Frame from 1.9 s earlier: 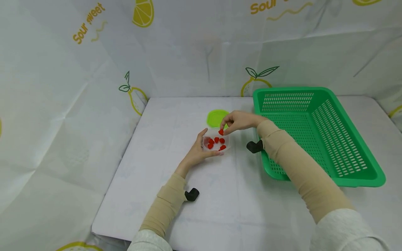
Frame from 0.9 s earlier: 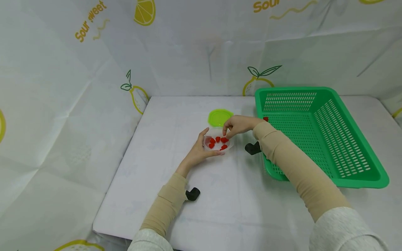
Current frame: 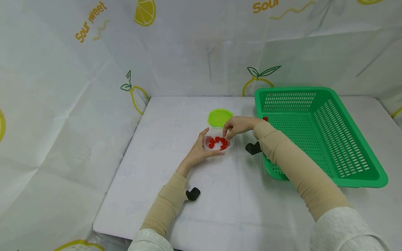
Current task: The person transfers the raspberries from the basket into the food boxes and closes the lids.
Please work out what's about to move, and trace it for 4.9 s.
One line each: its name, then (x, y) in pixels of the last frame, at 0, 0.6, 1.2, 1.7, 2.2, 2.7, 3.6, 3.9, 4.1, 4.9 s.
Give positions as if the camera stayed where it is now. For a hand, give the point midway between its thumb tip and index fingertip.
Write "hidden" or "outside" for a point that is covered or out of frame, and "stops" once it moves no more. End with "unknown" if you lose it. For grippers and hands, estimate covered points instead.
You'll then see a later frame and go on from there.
red raspberry: hidden (267, 131) (267, 131) (267, 131) (267, 131) (267, 131) (269, 131) (271, 131) (273, 129) (270, 119)
right hand: (230, 138) (235, 128) (268, 117) (274, 121) (274, 128) (274, 131) (276, 134) (277, 133) (279, 131) (276, 121)

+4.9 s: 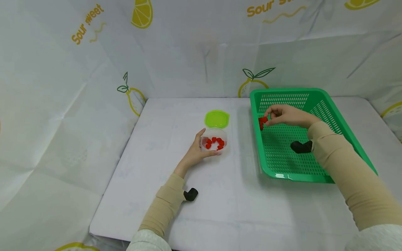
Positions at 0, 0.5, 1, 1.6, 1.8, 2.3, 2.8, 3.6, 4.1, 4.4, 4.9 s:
red raspberry: (264, 119) (256, 117) (239, 117) (220, 121) (218, 123) (215, 129) (215, 132) (217, 136) (217, 139) stops
right hand: (271, 121) (263, 119) (245, 118) (226, 122) (223, 124) (221, 131) (221, 133) stops

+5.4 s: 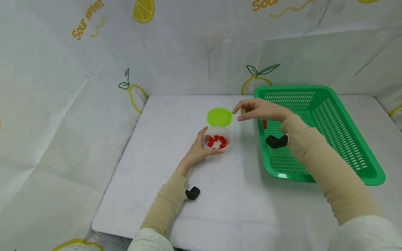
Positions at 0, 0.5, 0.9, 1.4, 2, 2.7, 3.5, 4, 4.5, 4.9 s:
right hand: (242, 116) (269, 109) (270, 116) (270, 125) (271, 129) (270, 130) (271, 129) (277, 129) (274, 130) (273, 131)

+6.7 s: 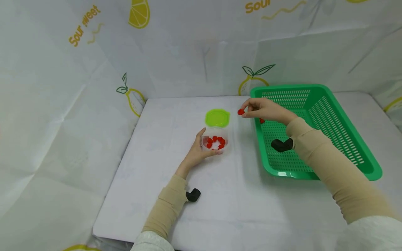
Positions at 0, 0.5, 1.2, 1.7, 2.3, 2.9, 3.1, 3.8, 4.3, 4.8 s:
red raspberry: (241, 112) (220, 115) (216, 128) (218, 133) (215, 145) stops
right hand: (247, 113) (226, 117) (222, 130) (223, 134) (224, 133) (224, 132) (226, 124) (264, 101) (268, 114) (266, 121)

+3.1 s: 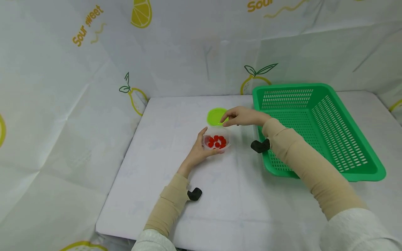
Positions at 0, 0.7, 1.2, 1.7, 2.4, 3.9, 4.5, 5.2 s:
red raspberry: (264, 120) (264, 120) (264, 120) (264, 121) (267, 122) (268, 118) (260, 111) (233, 112)
right hand: (227, 124) (266, 100) (270, 114) (269, 121) (273, 124) (274, 120) (265, 113) (238, 114)

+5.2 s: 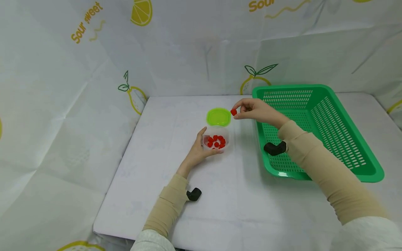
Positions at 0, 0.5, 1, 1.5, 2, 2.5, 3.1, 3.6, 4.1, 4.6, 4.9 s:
red raspberry: (234, 112) (219, 117) (217, 125) (220, 131) (220, 138) stops
right hand: (238, 114) (223, 119) (222, 128) (225, 132) (226, 134) (225, 134) (223, 130) (240, 109) (269, 99) (270, 112) (270, 115)

